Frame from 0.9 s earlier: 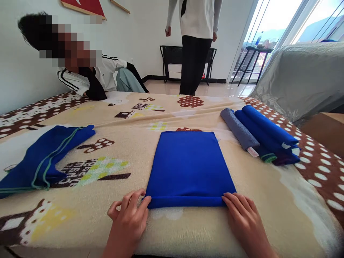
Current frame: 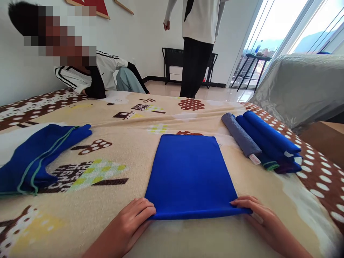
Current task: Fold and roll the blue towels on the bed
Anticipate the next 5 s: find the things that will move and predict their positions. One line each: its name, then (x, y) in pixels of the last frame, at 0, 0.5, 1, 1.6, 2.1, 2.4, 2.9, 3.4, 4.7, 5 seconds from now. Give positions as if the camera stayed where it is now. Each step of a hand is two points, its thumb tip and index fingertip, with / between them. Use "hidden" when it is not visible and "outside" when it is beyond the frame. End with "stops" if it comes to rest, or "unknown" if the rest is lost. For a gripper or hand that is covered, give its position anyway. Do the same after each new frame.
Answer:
blue towel with white label: (191, 176) (190, 173) (189, 172) (190, 173) (190, 182) (191, 179) (190, 179) (190, 179) (189, 169) (189, 168)
left hand: (150, 218)/(156, 218) (148, 206)/(160, 198) (142, 217)/(152, 198) (142, 212)/(157, 202) (135, 213)/(137, 202) (151, 203)/(159, 191) (145, 224)/(161, 202) (143, 215)/(156, 198) (152, 197)/(164, 177) (168, 195)/(183, 172)
right hand: (244, 212)/(236, 208) (232, 207)/(218, 192) (236, 213)/(227, 194) (244, 203)/(233, 197) (250, 215)/(243, 213) (229, 202)/(223, 188) (233, 219)/(225, 201) (235, 215)/(226, 197) (230, 196)/(223, 177) (219, 193)/(207, 172)

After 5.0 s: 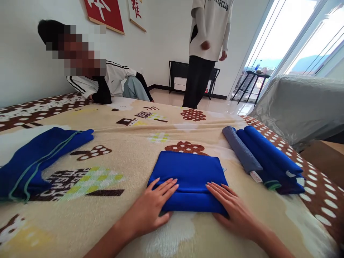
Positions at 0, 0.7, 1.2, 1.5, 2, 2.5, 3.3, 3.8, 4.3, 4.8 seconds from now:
blue towel with white label: (189, 182) (189, 179) (189, 181) (188, 198) (188, 188) (188, 190) (189, 200) (188, 198) (189, 197) (198, 193)
left hand: (165, 211)/(182, 187) (147, 195)/(154, 186) (145, 199)/(151, 191) (137, 212)/(142, 207) (186, 213)/(190, 200) (152, 206)/(162, 188) (171, 196)/(177, 183) (161, 203)/(163, 184) (168, 207)/(173, 186) (160, 204)/(166, 191)
right hand: (220, 212)/(207, 188) (234, 197)/(228, 185) (232, 206)/(223, 197) (241, 221)/(238, 224) (210, 222)/(193, 199) (223, 211)/(218, 191) (211, 201)/(201, 184) (221, 210)/(217, 189) (217, 209)/(212, 189) (245, 190)/(234, 180)

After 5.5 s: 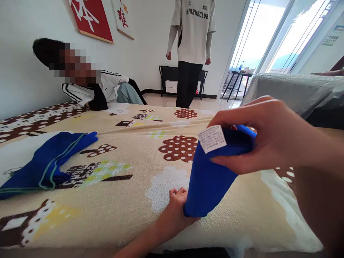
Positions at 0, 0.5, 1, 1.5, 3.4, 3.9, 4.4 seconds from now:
blue towel with white label: (214, 174) (214, 174) (221, 170) (255, 158) (215, 131) stops
blue towel with green trim: (49, 158) (49, 158) (49, 158) (49, 158) (49, 158) (97, 164) (151, 170)
left hand: (201, 219)/(197, 212) (203, 218)/(198, 208) (205, 216)/(202, 198) (212, 224)/(212, 201) unknown
right hand: (209, 160)/(210, 147) (212, 157)/(213, 145) (230, 154)/(223, 136) (287, 127)/(274, 123) (232, 158)/(227, 150) (232, 159)/(228, 154) (213, 176)/(210, 180)

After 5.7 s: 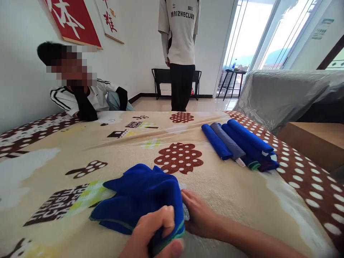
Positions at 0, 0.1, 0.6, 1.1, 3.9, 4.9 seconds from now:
blue towel with green trim: (146, 199) (146, 199) (194, 185) (218, 186) (230, 200) (192, 201)
right hand: (178, 222)/(171, 202) (185, 201)/(178, 199) (235, 160)/(227, 155) (243, 169)/(241, 162) (216, 177)/(217, 173) (189, 180)/(192, 182)

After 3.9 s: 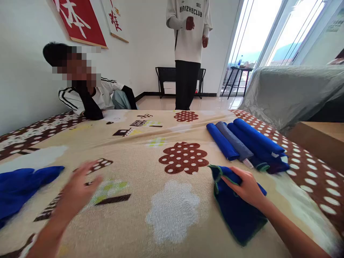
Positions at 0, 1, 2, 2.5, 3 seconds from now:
blue towel with green trim: (238, 203) (199, 204) (191, 189) (173, 188) (158, 187)
left hand: (111, 169)/(108, 160) (186, 173)/(184, 166) (117, 157)/(114, 163) unknown
right hand: (222, 179)/(223, 174) (196, 182)/(199, 184) (264, 155)/(258, 155) unknown

